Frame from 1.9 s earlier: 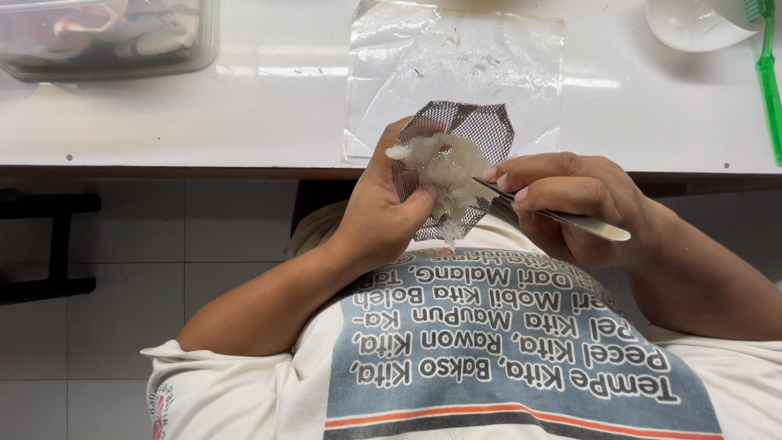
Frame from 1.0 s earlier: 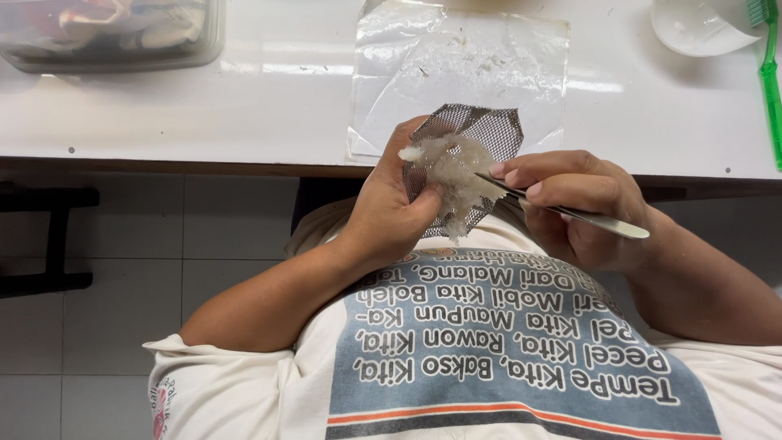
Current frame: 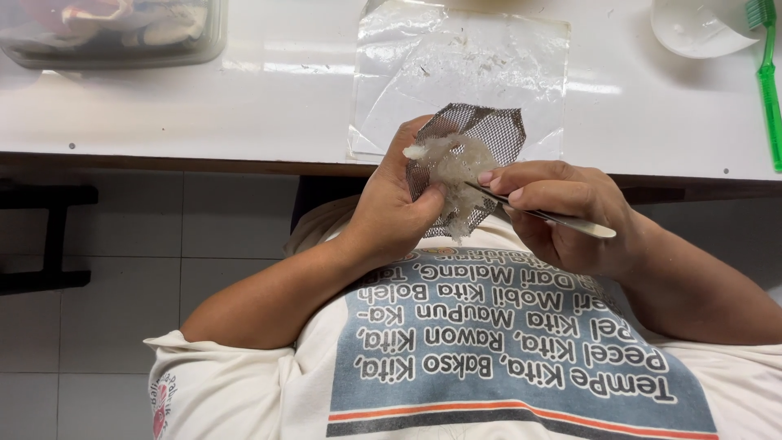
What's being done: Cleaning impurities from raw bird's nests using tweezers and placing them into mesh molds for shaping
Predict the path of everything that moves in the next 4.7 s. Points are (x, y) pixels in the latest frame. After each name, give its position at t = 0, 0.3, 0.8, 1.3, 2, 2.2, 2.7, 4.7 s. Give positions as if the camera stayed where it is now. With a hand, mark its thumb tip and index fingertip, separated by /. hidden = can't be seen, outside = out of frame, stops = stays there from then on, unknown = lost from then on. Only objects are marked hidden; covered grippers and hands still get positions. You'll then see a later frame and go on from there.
metal tweezers: (540, 214) (547, 214) (548, 198) (548, 202) (527, 208) (535, 208) (537, 211) hidden
black mesh mold: (464, 169) (464, 166) (464, 168) (465, 170) (470, 176) (470, 178) (471, 178) (406, 130)
whitish raw bird's nest: (457, 172) (455, 171) (462, 176) (461, 178) (461, 190) (463, 192) (463, 192) (413, 141)
left hand: (439, 185)/(443, 123) (437, 184)/(444, 122) (436, 189)/(449, 126) (436, 190)/(446, 127) (445, 181)/(456, 147) (444, 183)/(456, 153) (444, 183)/(455, 151) (381, 145)/(377, 116)
right hand: (522, 210)/(521, 200) (526, 207)/(528, 201) (527, 197)/(529, 184) (531, 199)/(537, 187) (505, 204)/(511, 193) (512, 202)/(517, 191) (510, 207)/(520, 195) unknown

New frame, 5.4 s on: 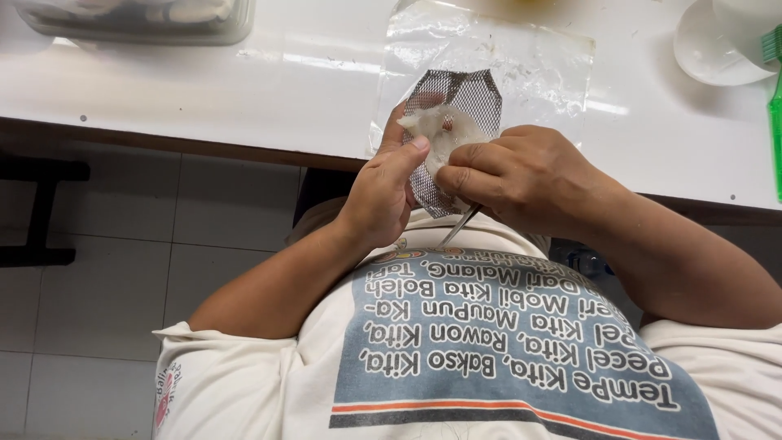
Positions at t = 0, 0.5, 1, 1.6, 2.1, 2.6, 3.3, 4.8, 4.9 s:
metal tweezers: (470, 214) (517, 197) (510, 190) (505, 194) (492, 197) (498, 218) (561, 176) (613, 143) (620, 136)
black mesh mold: (450, 141) (449, 142) (455, 143) (462, 155) stops
whitish raw bird's nest: (445, 142) (444, 154) (445, 150) (450, 157) stops
left hand: (419, 139)/(412, 105) (432, 146)/(419, 100) (437, 163)/(432, 101) (442, 175)/(445, 115) (453, 171)/(443, 118) (453, 176)/(440, 111) (455, 174)/(459, 120) (461, 186)/(446, 125) (458, 182)/(444, 124)
right hand: (452, 180)/(445, 175) (470, 170)/(460, 153) (477, 189)/(486, 159) (479, 190)/(472, 165) (474, 172)/(466, 168) (480, 190)/(477, 184) (516, 153)/(513, 146) (574, 150)/(594, 133) (580, 149)/(604, 131)

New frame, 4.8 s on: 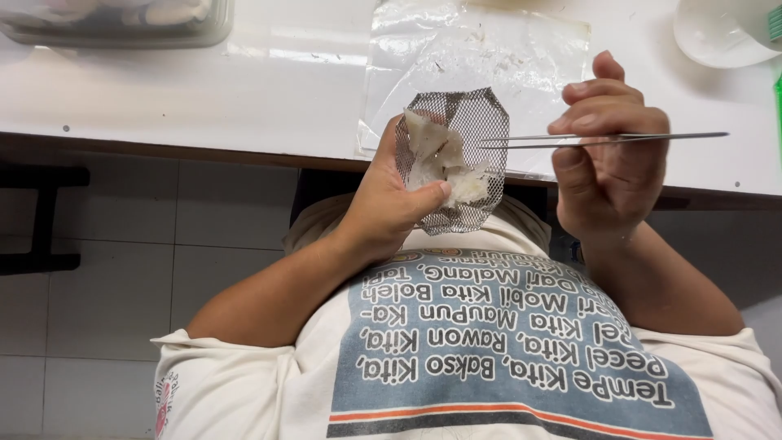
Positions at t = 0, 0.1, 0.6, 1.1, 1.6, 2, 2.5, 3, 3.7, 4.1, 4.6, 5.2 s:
metal tweezers: (605, 139) (612, 132) (577, 156) (578, 161) (563, 166) (572, 163) (636, 127) (607, 4) (561, 147) (549, 151) (544, 186) (544, 185)
black mesh mold: (452, 159) (451, 154) (452, 156) (452, 150) (454, 151) (454, 153) (452, 153) (438, 140) (442, 146) stops
whitish raw bird's nest: (441, 161) (440, 158) (442, 159) (443, 154) (445, 153) (445, 155) (443, 156) (428, 144) (433, 148) stops
left hand: (449, 184)/(432, 120) (447, 180)/(430, 119) (448, 178)/(435, 124) (446, 175)/(427, 109) (448, 176)/(432, 110) (446, 176)/(434, 113) (443, 174)/(421, 107) (439, 171)/(399, 102) (444, 171)/(417, 109) (448, 170)/(419, 115) (444, 161)/(415, 119) (440, 164)/(416, 116)
right hand: (564, 147)/(584, 128) (571, 146)/(595, 126) (547, 159)/(561, 148) (549, 162)/(562, 157) (539, 154)/(545, 158) (546, 153)/(561, 155) (603, 119)/(635, 118) outside (509, 158)/(541, 143) (503, 161)/(528, 147) (506, 188)/(525, 180) (506, 180)/(525, 177)

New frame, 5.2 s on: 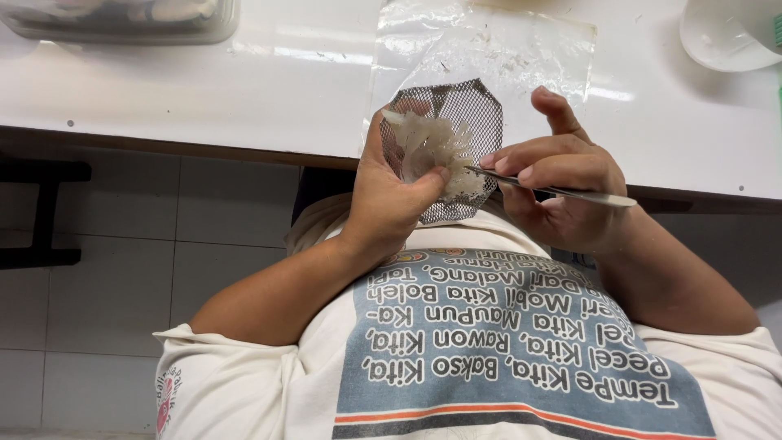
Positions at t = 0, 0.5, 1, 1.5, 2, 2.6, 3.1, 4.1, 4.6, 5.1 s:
metal tweezers: (551, 189) (563, 193) (566, 195) (557, 192) (569, 194) (559, 196) (571, 198) (554, 200) (556, 218) (546, 208)
left hand: (445, 167)/(421, 118) (451, 163)/(419, 109) (453, 161)/(419, 107) (447, 165)/(420, 115) (446, 167)/(415, 108) (450, 163)/(415, 108) (449, 163)/(417, 106) (444, 169)/(416, 112) (447, 163)/(418, 115) (440, 168)/(415, 103)
right hand: (513, 184)/(532, 181) (520, 187)/(538, 187) (520, 181)/(547, 184) (518, 179)/(535, 184) (520, 183)/(542, 186) (517, 183)/(538, 189) (525, 185)/(557, 187) (500, 183)/(529, 195) (512, 203)/(539, 202) (501, 187)/(523, 194)

